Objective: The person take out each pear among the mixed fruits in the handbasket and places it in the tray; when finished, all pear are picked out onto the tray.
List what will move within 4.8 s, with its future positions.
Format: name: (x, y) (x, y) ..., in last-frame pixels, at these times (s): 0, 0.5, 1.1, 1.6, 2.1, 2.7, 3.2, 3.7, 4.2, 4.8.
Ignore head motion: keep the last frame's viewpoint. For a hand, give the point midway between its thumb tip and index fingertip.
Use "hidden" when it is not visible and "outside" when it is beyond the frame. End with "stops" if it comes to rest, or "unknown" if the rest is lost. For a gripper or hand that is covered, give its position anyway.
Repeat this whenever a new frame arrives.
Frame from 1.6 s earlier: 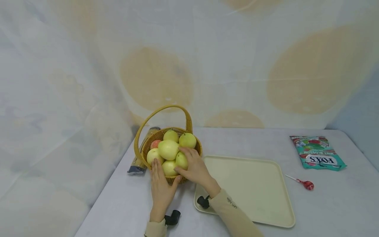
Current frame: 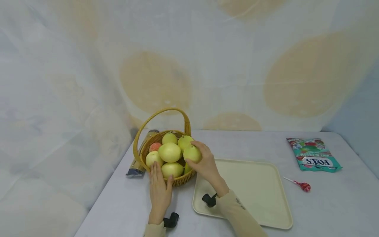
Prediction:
round yellow-green pear: (192, 155) (204, 150) (209, 153) (209, 155) (207, 159) (206, 160) stops
right hand: (189, 152) (202, 146) (208, 149) (207, 152) (205, 156) (204, 156) (199, 147) (180, 145) (173, 149) (166, 152)

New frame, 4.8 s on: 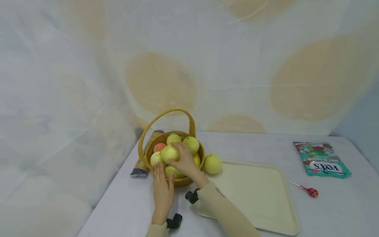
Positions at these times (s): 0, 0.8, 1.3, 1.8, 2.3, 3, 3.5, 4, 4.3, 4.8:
pale yellow pear: (171, 154) (173, 156) (178, 153) (190, 147) (204, 143) (221, 146) (227, 150) (233, 156) (233, 159) (232, 161)
right hand: (170, 152) (172, 155) (179, 152) (190, 147) (204, 143) (220, 143) (226, 149) (233, 154) (233, 157) (232, 159)

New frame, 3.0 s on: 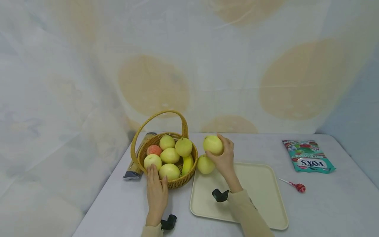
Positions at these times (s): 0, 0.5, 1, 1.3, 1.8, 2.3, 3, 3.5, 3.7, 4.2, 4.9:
pale yellow pear: (213, 145) (219, 150) (225, 156) (225, 158) (224, 161) (224, 161) (225, 165) stops
right hand: (213, 143) (219, 149) (225, 154) (225, 157) (224, 158) (224, 158) (226, 155) (224, 146) (219, 142) (204, 139) (188, 142)

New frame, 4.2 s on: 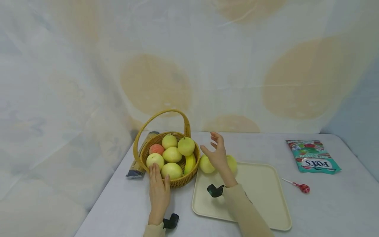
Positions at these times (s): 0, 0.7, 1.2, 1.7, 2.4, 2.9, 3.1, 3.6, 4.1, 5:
yellow-green pear with stem: (186, 146) (186, 146) (186, 145) (185, 145) (183, 148) (184, 146) (185, 146) (189, 145) (198, 142) (218, 141)
right hand: (207, 139) (190, 141) (187, 139) (184, 140) (181, 144) (182, 142) (184, 141) (187, 142) (196, 138) (218, 136)

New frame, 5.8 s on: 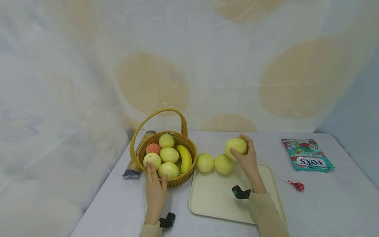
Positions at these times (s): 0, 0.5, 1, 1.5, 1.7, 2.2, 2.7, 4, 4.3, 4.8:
yellow-green pear with stem: (236, 148) (243, 155) (244, 161) (243, 164) stops
right hand: (236, 142) (243, 148) (241, 153) (241, 154) (242, 152) (244, 146) (235, 142) (198, 147) (190, 151) (181, 152)

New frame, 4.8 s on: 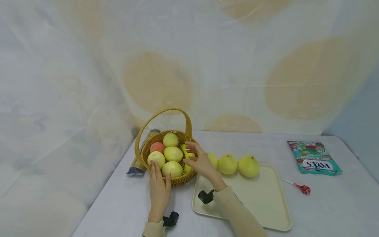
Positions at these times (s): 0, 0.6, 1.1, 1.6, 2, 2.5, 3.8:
oval pale yellow pear: (172, 170) (172, 170) (172, 170) (172, 170) (172, 169) (172, 168) (177, 157)
right hand: (185, 151) (176, 152) (169, 152) (167, 157) (166, 162) (167, 162) (176, 148)

